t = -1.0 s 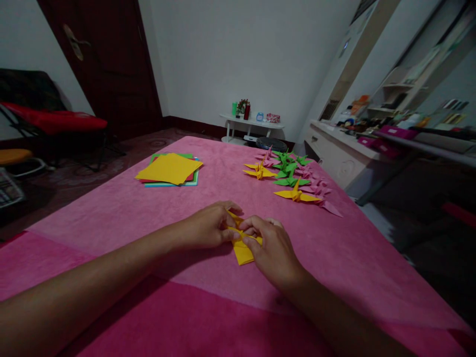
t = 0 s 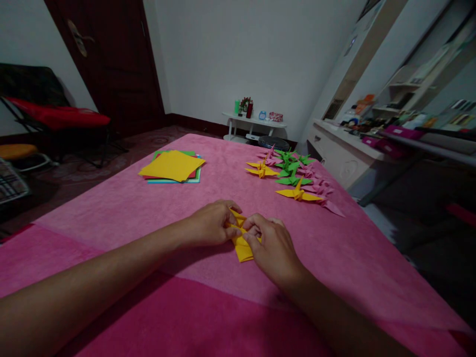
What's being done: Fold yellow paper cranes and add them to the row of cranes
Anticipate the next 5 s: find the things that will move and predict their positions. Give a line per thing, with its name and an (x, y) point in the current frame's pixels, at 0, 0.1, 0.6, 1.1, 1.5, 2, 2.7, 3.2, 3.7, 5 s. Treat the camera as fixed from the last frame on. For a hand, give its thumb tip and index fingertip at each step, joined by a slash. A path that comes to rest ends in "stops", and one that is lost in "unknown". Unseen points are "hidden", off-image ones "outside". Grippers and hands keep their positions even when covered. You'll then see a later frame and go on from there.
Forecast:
right hand: (248, 234)/(245, 229) (247, 236)/(245, 229) (246, 238)/(244, 230) (246, 233)/(245, 244) (246, 235)/(245, 244) (245, 235)/(246, 244) (244, 238)/(245, 244) (243, 239)/(244, 245) (243, 242)/(242, 248) (247, 237)/(251, 247)

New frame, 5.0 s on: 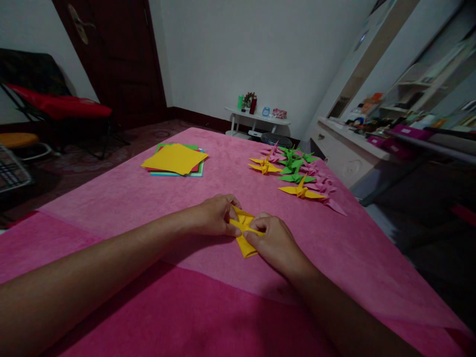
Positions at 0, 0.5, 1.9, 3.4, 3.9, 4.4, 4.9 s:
partly folded yellow paper: (245, 231) (246, 231) (247, 228) (258, 217) (259, 219) stops
left hand: (239, 233)/(233, 232) (242, 231)/(235, 226) (240, 234)/(243, 193) (255, 203)/(257, 212) (259, 207)/(262, 213) (258, 208)/(258, 215) (261, 212)/(262, 218)
right hand: (249, 231)/(253, 241) (247, 232)/(253, 241) (248, 236)/(255, 208) (257, 207)/(255, 204) (256, 207)/(256, 205) stops

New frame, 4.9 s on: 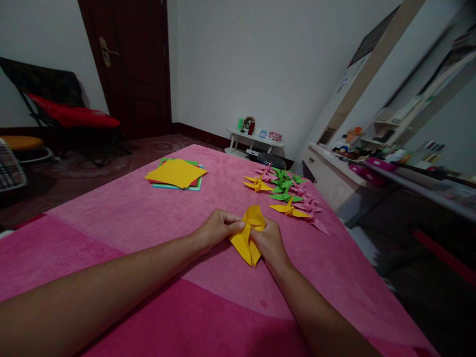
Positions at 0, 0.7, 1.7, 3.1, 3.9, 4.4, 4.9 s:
left hand: (249, 226)/(251, 232) (249, 229)/(251, 233) (245, 226)/(245, 215) (241, 224)/(241, 228) (249, 231)/(245, 234) stops
right hand: (246, 225)/(246, 224) (247, 230)/(247, 229) (248, 232)/(245, 229) (245, 231)/(246, 229) (247, 232)/(248, 232) (248, 236)/(247, 233) (249, 237)/(247, 232)

